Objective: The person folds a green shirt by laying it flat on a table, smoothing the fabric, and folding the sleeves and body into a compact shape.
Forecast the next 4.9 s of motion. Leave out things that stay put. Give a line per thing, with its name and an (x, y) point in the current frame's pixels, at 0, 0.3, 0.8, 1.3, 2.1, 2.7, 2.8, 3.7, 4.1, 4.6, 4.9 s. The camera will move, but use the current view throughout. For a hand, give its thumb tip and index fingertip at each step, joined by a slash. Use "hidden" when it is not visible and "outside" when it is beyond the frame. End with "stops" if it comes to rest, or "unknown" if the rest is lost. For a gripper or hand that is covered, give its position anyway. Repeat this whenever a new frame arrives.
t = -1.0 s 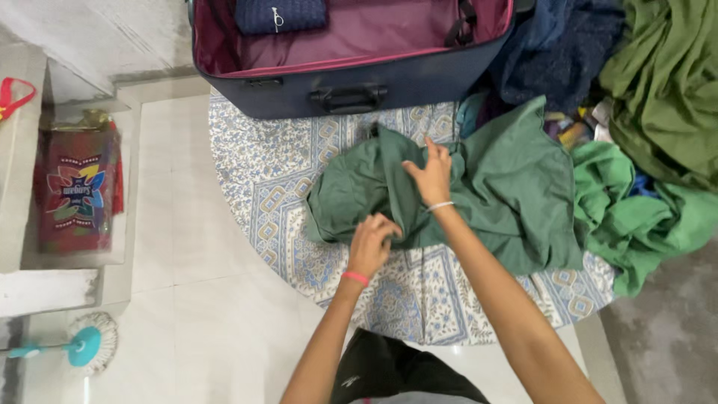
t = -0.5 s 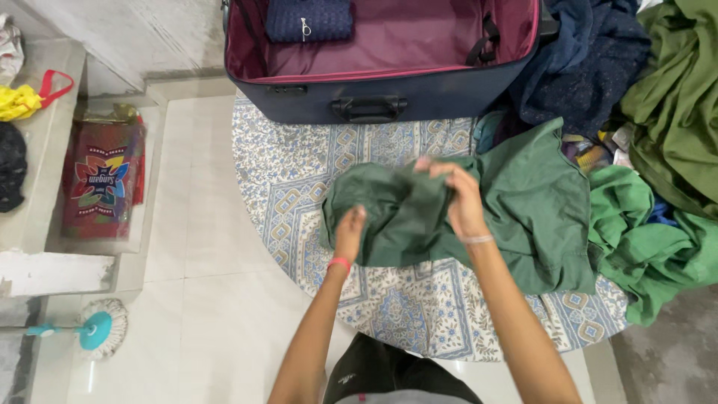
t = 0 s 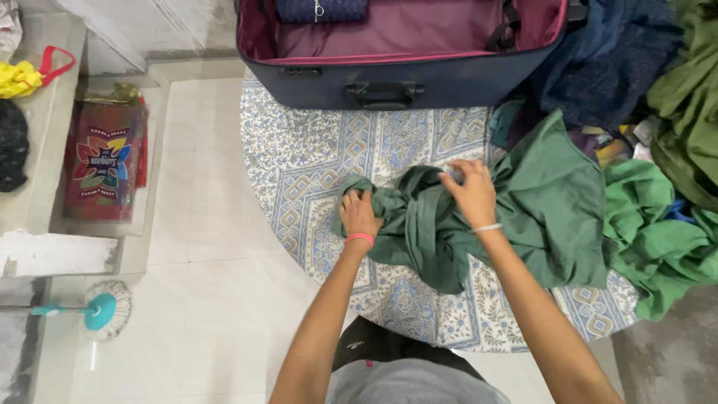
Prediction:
dark green shirt: (477, 219) (480, 222) (481, 221) (479, 223) (473, 218) (468, 219) (470, 221) (450, 234) (446, 236) (437, 238) (443, 232)
left hand: (380, 222)/(369, 192) (393, 219)/(393, 191) (398, 213)/(406, 201) (353, 146)/(347, 132) (372, 147)/(375, 149) (352, 188)/(333, 174) (357, 197)/(339, 187) (415, 192)/(420, 178) (382, 189)/(388, 177) (368, 184)/(367, 171) (390, 173)/(381, 165)
right hand: (442, 178)/(452, 168) (432, 168)/(431, 167) (427, 194)/(441, 172) (468, 209)/(465, 185) (479, 241)/(471, 224) (429, 170)/(432, 156) (424, 176)/(428, 167) (505, 190)/(502, 157) (523, 227)/(554, 201) (546, 239)/(584, 221) (495, 169)/(522, 159)

